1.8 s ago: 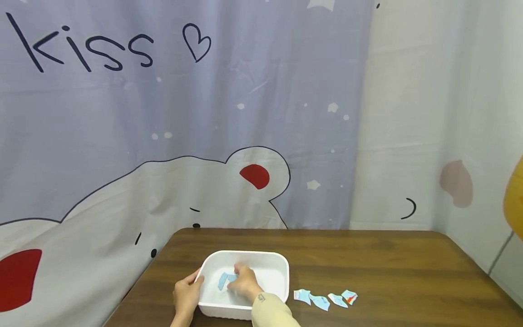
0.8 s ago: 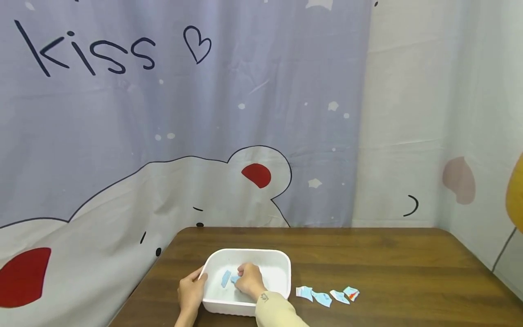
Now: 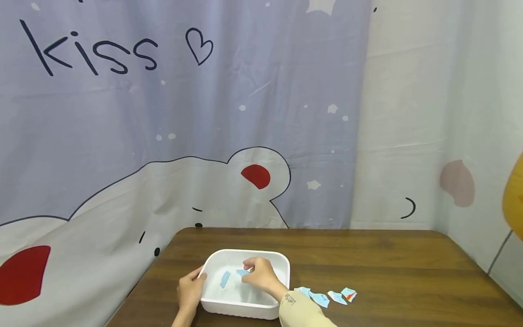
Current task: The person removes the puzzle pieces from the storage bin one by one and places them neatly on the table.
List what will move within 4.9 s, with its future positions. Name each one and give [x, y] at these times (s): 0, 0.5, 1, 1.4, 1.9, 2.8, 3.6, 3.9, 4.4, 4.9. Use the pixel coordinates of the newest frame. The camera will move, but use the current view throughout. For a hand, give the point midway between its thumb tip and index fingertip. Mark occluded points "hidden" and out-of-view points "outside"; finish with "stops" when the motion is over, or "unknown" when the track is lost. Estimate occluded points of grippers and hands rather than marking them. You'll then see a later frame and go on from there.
light blue puzzle piece: [243, 272] [262, 262] [293, 255] [328, 263] [358, 283] [366, 300] stops
right hand: [242, 270] [259, 261] [293, 253] [325, 261] [354, 278] [358, 295] [348, 271] [336, 255] [311, 246] [276, 247]

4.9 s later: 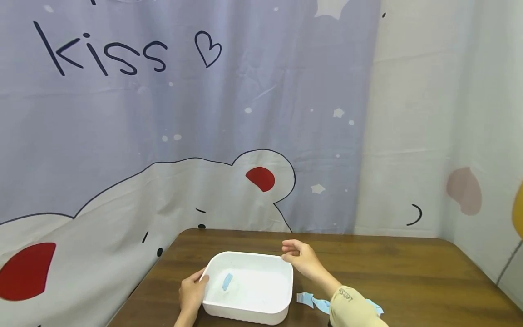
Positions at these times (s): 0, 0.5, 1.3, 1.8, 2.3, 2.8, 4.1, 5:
right hand: [279, 249] [247, 262] [223, 268] [218, 273] [216, 269] [217, 249] [223, 265] [224, 281]

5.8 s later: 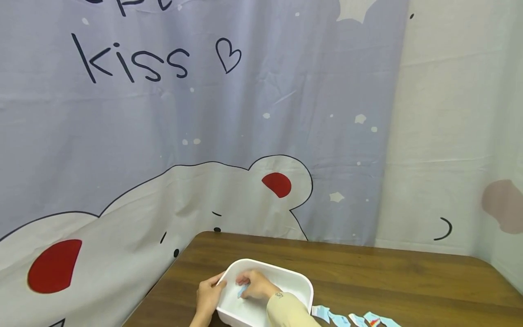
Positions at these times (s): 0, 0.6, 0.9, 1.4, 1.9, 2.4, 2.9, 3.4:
light blue puzzle piece: [242, 291] [239, 292] [239, 291] [237, 285] [235, 272] [251, 249] [276, 241] [331, 260]
right hand: [238, 289] [239, 287] [239, 288] [239, 284] [236, 270] [252, 248] [278, 239] [329, 257]

